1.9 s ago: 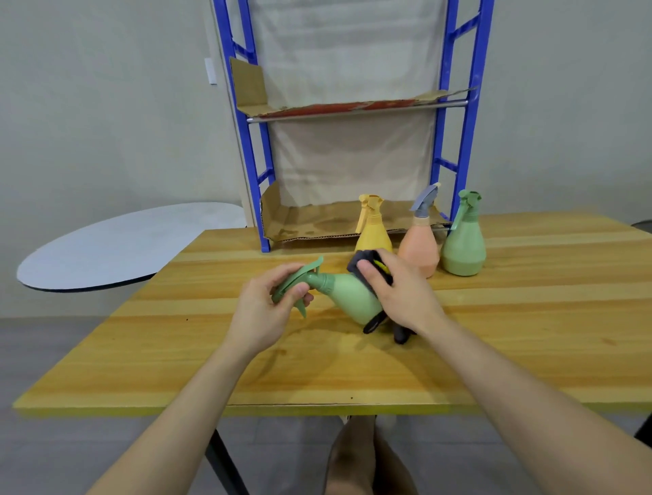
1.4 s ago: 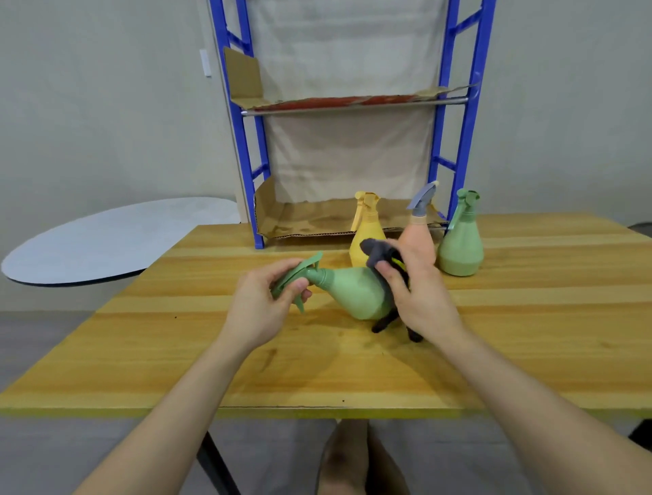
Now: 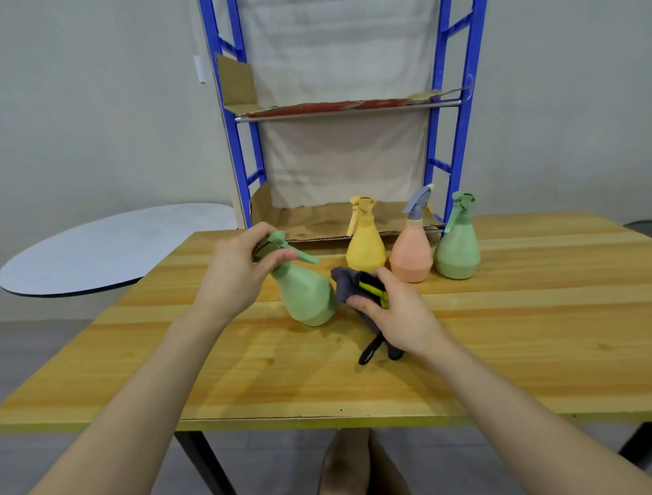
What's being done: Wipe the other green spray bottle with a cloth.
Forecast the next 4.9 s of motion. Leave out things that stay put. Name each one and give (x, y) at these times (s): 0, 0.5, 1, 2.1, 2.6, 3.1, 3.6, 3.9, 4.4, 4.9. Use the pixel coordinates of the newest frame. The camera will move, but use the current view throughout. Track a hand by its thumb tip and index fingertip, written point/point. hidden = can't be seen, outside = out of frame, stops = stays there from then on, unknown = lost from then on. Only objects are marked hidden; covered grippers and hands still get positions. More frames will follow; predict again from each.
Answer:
green spray bottle: (300, 286) (326, 305) (323, 281) (338, 314) (342, 314) (360, 313) (359, 276) (342, 280) (315, 344) (337, 346)
dark gray and yellow cloth: (363, 296) (343, 284) (347, 294) (360, 300) (375, 307) (399, 292) (407, 292) (401, 265) (320, 280) (350, 300)
left hand: (295, 251)/(283, 249) (290, 290)/(289, 286) (313, 289)/(311, 281) (304, 289)/(299, 305) (303, 295)/(301, 313) (319, 292)/(315, 285) (298, 283)/(292, 279) (289, 299)/(294, 301) (314, 322)/(318, 301) (316, 351)/(316, 343)
right hand: (349, 297)/(359, 280) (332, 287)/(340, 265) (331, 298)/(333, 276) (359, 314)/(348, 274) (387, 328)/(367, 281) (384, 273)/(386, 292) (426, 237)/(417, 234) (384, 260)/(394, 225) (315, 306)/(319, 246) (354, 318)/(348, 268)

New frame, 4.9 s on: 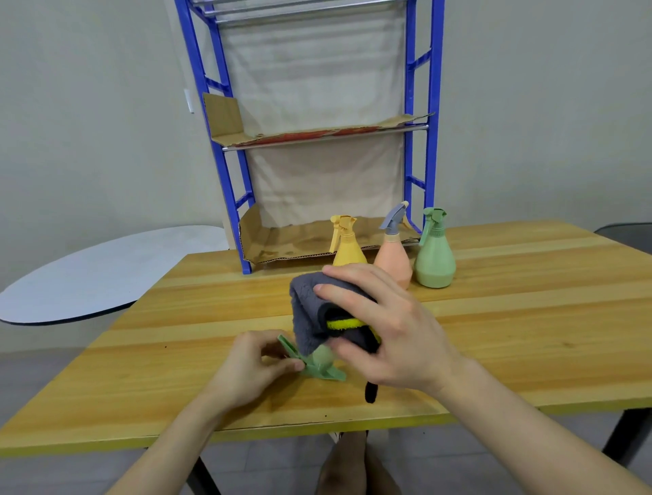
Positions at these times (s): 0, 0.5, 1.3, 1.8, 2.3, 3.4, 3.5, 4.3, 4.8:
green spray bottle: (322, 357) (326, 340) (308, 356) (330, 340) (319, 307) (330, 317) (334, 318) (314, 317) (320, 330)
dark gray and yellow cloth: (326, 311) (350, 304) (329, 318) (368, 304) (401, 296) (373, 284) (386, 283) (376, 284) (309, 274)
left hand: (302, 362)/(302, 355) (296, 356)/(305, 348) (275, 355)/(288, 344) (288, 354)/(290, 342) (301, 279)/(294, 249) (343, 307)/(330, 292) (349, 307)/(332, 295) (299, 260)/(305, 238) (288, 284)/(296, 279)
right hand: (331, 328)/(323, 283) (339, 311)/(344, 275) (327, 307)/(327, 281) (362, 282)/(377, 282) (405, 271)/(410, 259) (371, 254)/(378, 244) (387, 256)/(394, 244) (379, 251)/(384, 232) (296, 281)/(296, 245)

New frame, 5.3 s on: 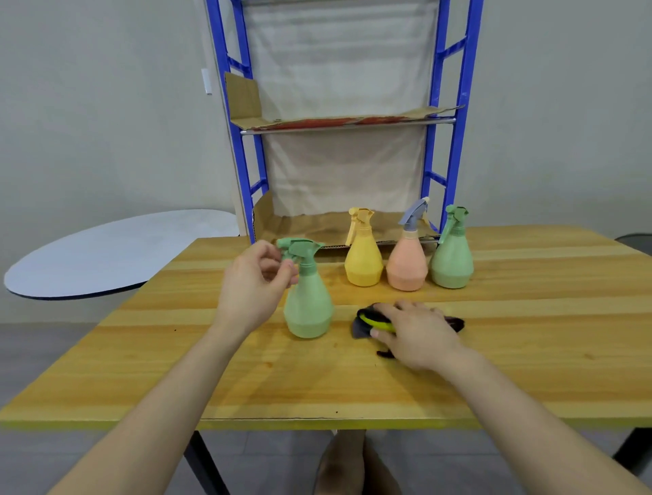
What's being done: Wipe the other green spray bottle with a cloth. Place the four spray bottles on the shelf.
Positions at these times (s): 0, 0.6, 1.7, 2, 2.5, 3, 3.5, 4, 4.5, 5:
green spray bottle: (307, 294) (322, 250) (322, 250) (322, 250) (322, 250) (320, 250) (309, 254) (297, 229) (309, 56) (324, 85)
dark gray and yellow cloth: (381, 324) (384, 321) (302, 327) (208, 265) (195, 345) (243, 294) stops
yellow spray bottle: (363, 251) (363, 251) (363, 251) (363, 251) (363, 251) (359, 245) (352, 250) (352, 220) (405, 50) (395, 81)
left hand: (288, 259)/(280, 266) (317, 233)/(302, 235) (273, 291)/(278, 275) (185, 289)/(189, 259) (176, 329)/(192, 335) (331, 287)/(310, 250) (325, 287)/(306, 250) (316, 265)/(297, 228) (334, 84)/(304, 67) (340, 110)/(317, 94)
right hand: (373, 321)/(377, 299) (370, 334)/(377, 307) (330, 328)/(335, 312) (259, 271)/(245, 253) (243, 356)/(257, 334) (352, 278)/(383, 246) (332, 284)/(370, 252) (332, 253)/(366, 232) (370, 77)/(419, 56) (364, 105)/(411, 84)

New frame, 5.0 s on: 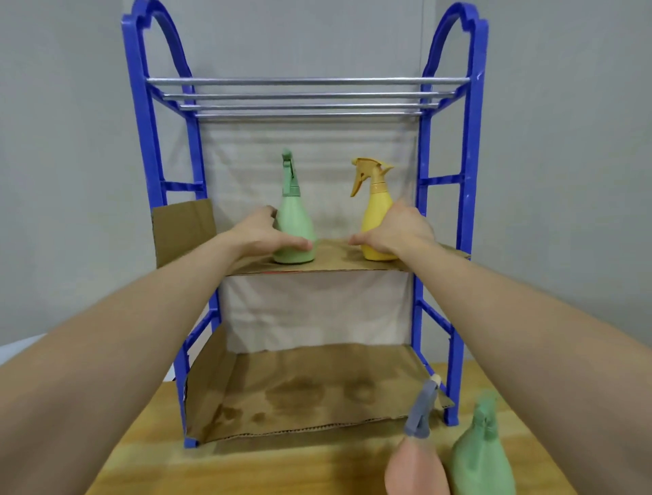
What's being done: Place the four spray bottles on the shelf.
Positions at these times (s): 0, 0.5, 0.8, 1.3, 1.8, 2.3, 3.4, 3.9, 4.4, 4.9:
pink spray bottle: (417, 456) (417, 456) (417, 456) (371, 425) (297, 359) (294, 366) stops
green spray bottle: (482, 457) (482, 457) (482, 457) (445, 424) (365, 359) (366, 366) stops
left hand: (313, 246)/(284, 220) (298, 349)/(286, 320) outside/(384, 436) (398, 487)/(363, 417) (317, 387)/(285, 353) (287, 413)/(266, 377) (332, 224)/(273, 217) (317, 241)/(283, 225) (309, 246)/(279, 228) (261, 308)/(257, 298)
right hand: (343, 240)/(397, 214) (491, 359)/(501, 351) outside/(525, 462) (422, 475)/(460, 427) (351, 395)/(380, 366) (391, 422)/(396, 393) (349, 240)/(394, 218) (350, 241)/(378, 219) (355, 244)/(375, 219) (408, 356)/(408, 362)

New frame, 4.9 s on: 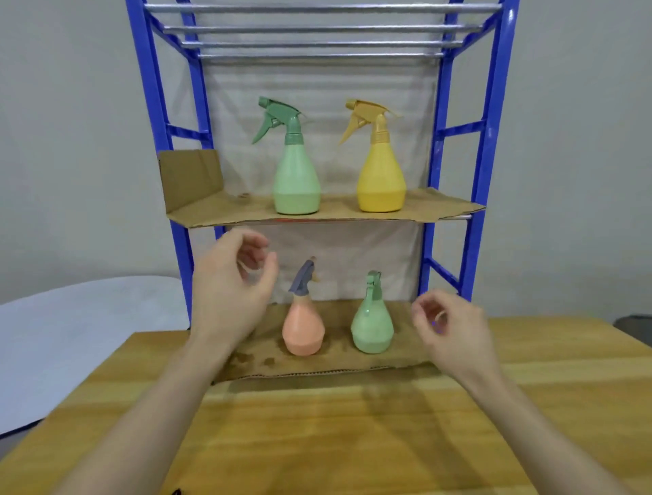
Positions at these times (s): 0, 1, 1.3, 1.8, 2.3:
left hand: (272, 254)/(267, 244) (324, 333)/(282, 310) (313, 335)/(281, 312) (321, 332)/(282, 320) (325, 336)/(282, 320)
right hand: (415, 306)/(416, 311) (356, 333)/(389, 306) (355, 331)/(392, 305) (357, 330)/(398, 304) (357, 333)/(398, 304)

